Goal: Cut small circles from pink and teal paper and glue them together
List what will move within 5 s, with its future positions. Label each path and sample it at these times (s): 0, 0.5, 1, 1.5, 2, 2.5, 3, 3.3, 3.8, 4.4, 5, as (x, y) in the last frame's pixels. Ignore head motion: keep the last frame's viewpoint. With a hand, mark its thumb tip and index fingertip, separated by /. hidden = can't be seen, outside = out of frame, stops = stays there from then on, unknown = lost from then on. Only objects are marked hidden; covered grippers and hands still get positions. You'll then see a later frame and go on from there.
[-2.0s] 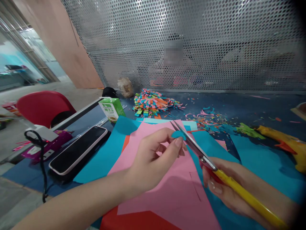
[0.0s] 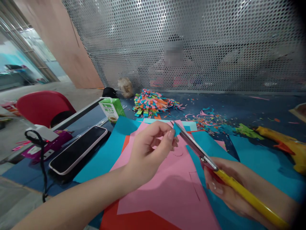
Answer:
left hand: (175, 131)/(173, 142) (178, 134)/(176, 147) (181, 141)/(182, 157) (178, 139)/(182, 152) (172, 135)/(174, 148) (171, 136)/(174, 147) (169, 133)/(171, 142) (175, 135)/(174, 145) (180, 136)/(177, 147) (172, 130)/(171, 138) (168, 122)/(167, 132)

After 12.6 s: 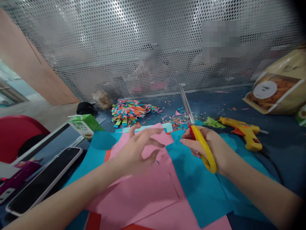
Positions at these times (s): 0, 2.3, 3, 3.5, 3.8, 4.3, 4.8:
scissors with yellow and red handles: hidden (181, 143) (183, 142) (185, 141) (186, 141) (186, 138) (182, 143)
scalloped pink paper circle: hidden (169, 159) (166, 152) (168, 155) (170, 155) (167, 156) (167, 156)
left hand: (154, 149)/(164, 133) (170, 156)/(166, 146) (165, 152)/(163, 142) (167, 158)/(166, 145) (168, 157)/(166, 147) (167, 157)/(164, 149) (166, 155)/(162, 151)

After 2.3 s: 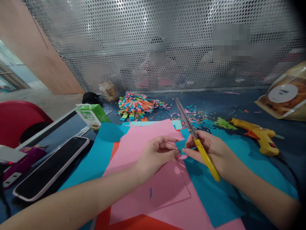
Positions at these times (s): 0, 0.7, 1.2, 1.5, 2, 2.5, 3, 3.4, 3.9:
scissors with yellow and red handles: (197, 140) (198, 139) (200, 139) (200, 139) (201, 136) (196, 140) (185, 140) (185, 145) (185, 145)
small teal paper circle: (181, 151) (181, 151) (182, 153) (183, 153) (181, 153) (181, 153) (158, 148) (157, 139) (154, 137)
scalloped pink paper circle: (182, 155) (180, 148) (182, 152) (183, 152) (181, 153) (181, 153) (158, 148) (157, 139) (154, 137)
left hand: (185, 152)/(179, 142) (181, 148)/(176, 137) (183, 154)/(179, 141) (183, 153)/(179, 143) (183, 154)/(177, 145) (182, 151)/(174, 147) (159, 145)/(157, 144) (157, 137)/(153, 137) (154, 135)/(151, 134)

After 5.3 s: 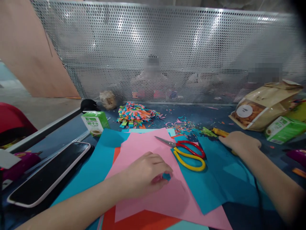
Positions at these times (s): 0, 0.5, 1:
left hand: (166, 181)/(173, 176) (168, 181)/(172, 177) (162, 173)/(170, 172)

